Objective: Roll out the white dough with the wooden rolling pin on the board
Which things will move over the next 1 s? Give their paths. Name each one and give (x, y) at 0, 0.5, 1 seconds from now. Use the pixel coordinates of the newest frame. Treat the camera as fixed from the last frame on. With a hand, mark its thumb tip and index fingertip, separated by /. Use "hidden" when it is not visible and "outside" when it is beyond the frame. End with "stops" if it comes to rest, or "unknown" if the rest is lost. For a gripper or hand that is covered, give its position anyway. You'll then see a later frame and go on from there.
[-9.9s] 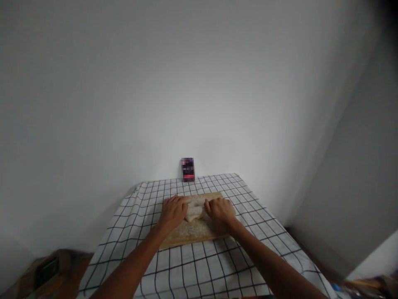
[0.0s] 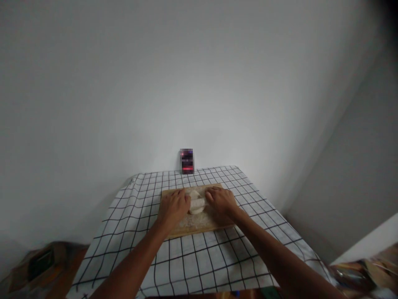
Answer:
wooden rolling pin: (197, 203) (195, 195) (196, 197)
right hand: (208, 192)/(209, 197) (203, 183)/(200, 180) (206, 185)/(204, 183)

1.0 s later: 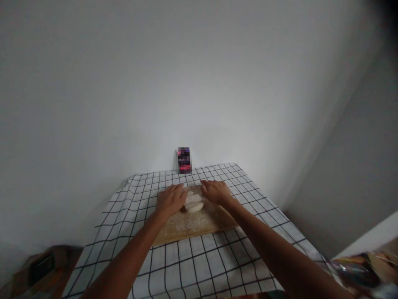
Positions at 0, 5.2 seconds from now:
right hand: (204, 186)/(202, 183) (201, 195)/(208, 203)

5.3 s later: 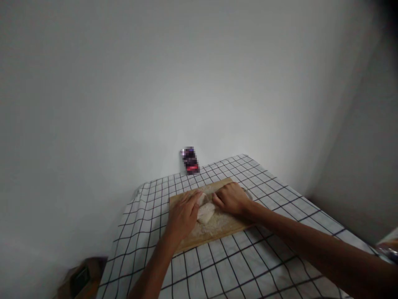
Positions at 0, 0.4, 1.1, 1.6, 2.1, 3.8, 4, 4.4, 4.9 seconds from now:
wooden rolling pin: (208, 199) (208, 199) (206, 199) (208, 204) (210, 214) (206, 203) (208, 206) stops
left hand: (197, 202)/(202, 192) (200, 202)/(202, 193) (207, 205)/(200, 194) (210, 208)/(201, 193) (216, 218)/(200, 194) (197, 196)/(197, 194) (197, 200)/(197, 197) (197, 200)/(198, 199) (198, 199)/(197, 202)
right hand: (213, 195)/(222, 202) (213, 196)/(222, 203) (207, 194)/(219, 199) (214, 196)/(224, 204) (217, 200)/(222, 208) (214, 190)/(211, 191) (215, 195)/(213, 196) stops

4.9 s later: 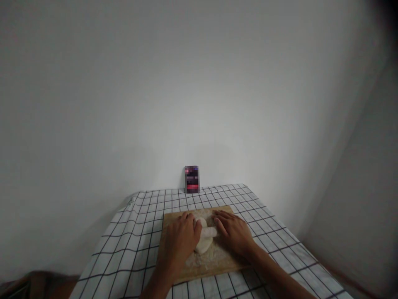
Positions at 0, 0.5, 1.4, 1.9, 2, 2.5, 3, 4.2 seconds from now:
wooden rolling pin: (206, 233) (201, 236) (206, 229) (206, 224) (206, 220) (208, 216) (209, 225) (207, 216)
white dough: (204, 238) (202, 236) (200, 231) stops
right hand: (216, 220)/(212, 220) (215, 221)/(221, 235) (218, 217)/(223, 233) (217, 210)/(227, 227) (213, 205)/(226, 221) (212, 203)/(224, 217) (217, 216)/(224, 229) (211, 199)/(219, 213)

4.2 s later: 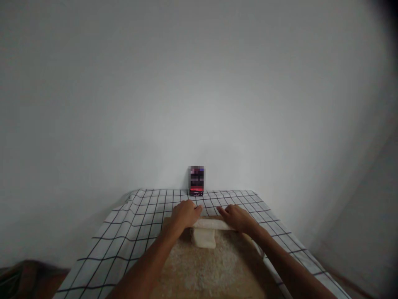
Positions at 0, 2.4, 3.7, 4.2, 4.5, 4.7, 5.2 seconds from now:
wooden rolling pin: (211, 224) (213, 231) (211, 218) (214, 211) (218, 206) (213, 213) (209, 235)
white dough: (204, 237) (204, 237) (204, 237) (210, 254) (213, 244) (215, 241) (208, 249)
left hand: (202, 205)/(196, 217) (200, 217)/(199, 218) (198, 205)/(197, 212) (219, 240)/(228, 231) (224, 249)/(224, 226) (222, 245)/(226, 233) unknown
right hand: (217, 206)/(225, 222) (226, 220)/(230, 230) (219, 202)/(226, 217) (223, 201)/(229, 217) (225, 198)/(233, 217) (222, 202)/(232, 222) (218, 220)/(228, 239)

